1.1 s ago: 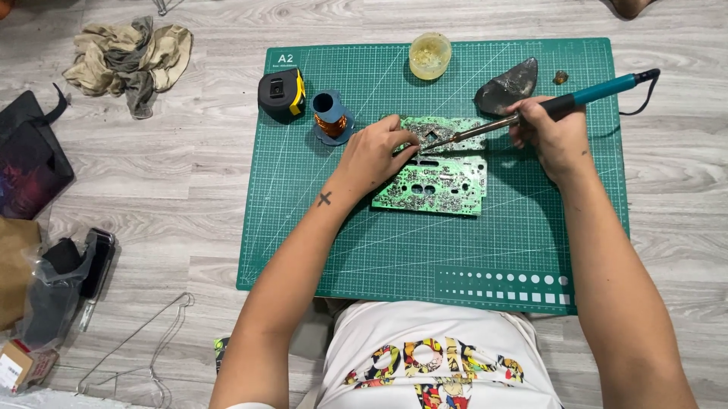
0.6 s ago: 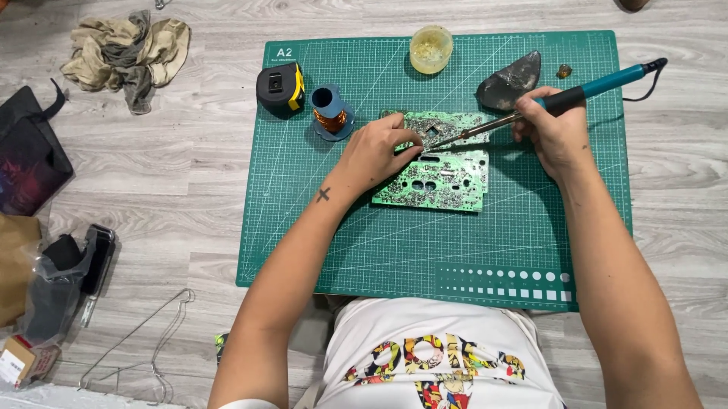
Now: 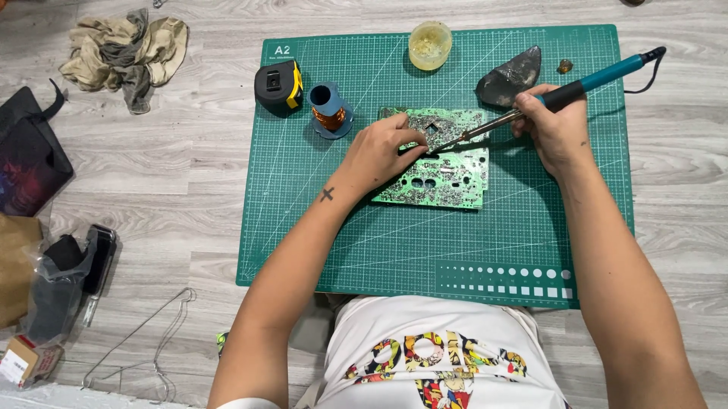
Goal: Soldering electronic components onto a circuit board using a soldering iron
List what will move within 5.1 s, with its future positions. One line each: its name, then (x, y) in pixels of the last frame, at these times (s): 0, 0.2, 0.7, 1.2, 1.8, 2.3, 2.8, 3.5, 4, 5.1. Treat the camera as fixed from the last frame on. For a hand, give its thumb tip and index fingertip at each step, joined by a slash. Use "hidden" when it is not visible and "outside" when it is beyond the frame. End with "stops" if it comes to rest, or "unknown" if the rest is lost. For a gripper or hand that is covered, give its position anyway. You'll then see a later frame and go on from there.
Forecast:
teal and black soldering iron: (537, 105) (537, 105) (535, 104) (533, 103) (531, 102) (534, 104) (531, 104) (542, 100) (542, 100) (521, 116)
right hand: (519, 92)/(520, 98) (518, 93)/(519, 99) (514, 92)/(516, 98) (509, 96)/(513, 100) (510, 96)/(513, 99) (509, 96)/(512, 103) (507, 99)/(513, 107) (524, 87)/(527, 94) (525, 87)/(527, 96) (492, 131)/(488, 126)

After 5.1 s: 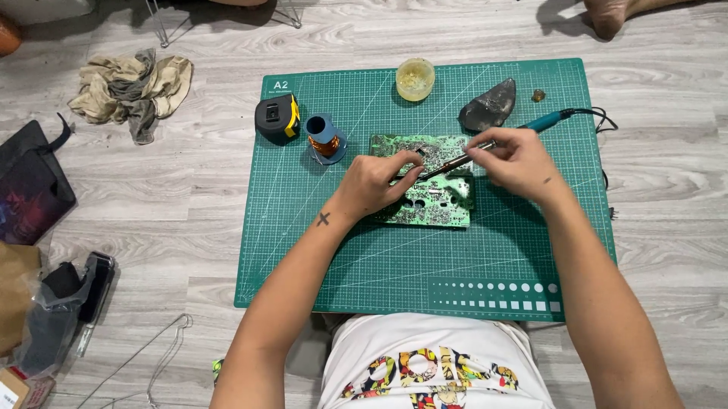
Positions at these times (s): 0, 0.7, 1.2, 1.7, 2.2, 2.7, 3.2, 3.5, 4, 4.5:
left hand: (417, 165)/(420, 163) (416, 165)/(416, 163) (415, 154)/(418, 150) (415, 155)/(417, 153) (404, 160)/(402, 158) (406, 159)/(402, 157) (408, 159)/(404, 158) (408, 156)/(406, 155) (420, 163)/(422, 159) (421, 166)/(422, 161)
right hand: (476, 153)/(471, 149) (439, 163)/(439, 163) (434, 162)/(432, 161) (442, 156)/(440, 152) (508, 111)/(502, 142) (507, 110)/(507, 144) (520, 112)/(520, 120) (508, 127)/(510, 126) (432, 166)/(428, 160) (427, 169)/(422, 164)

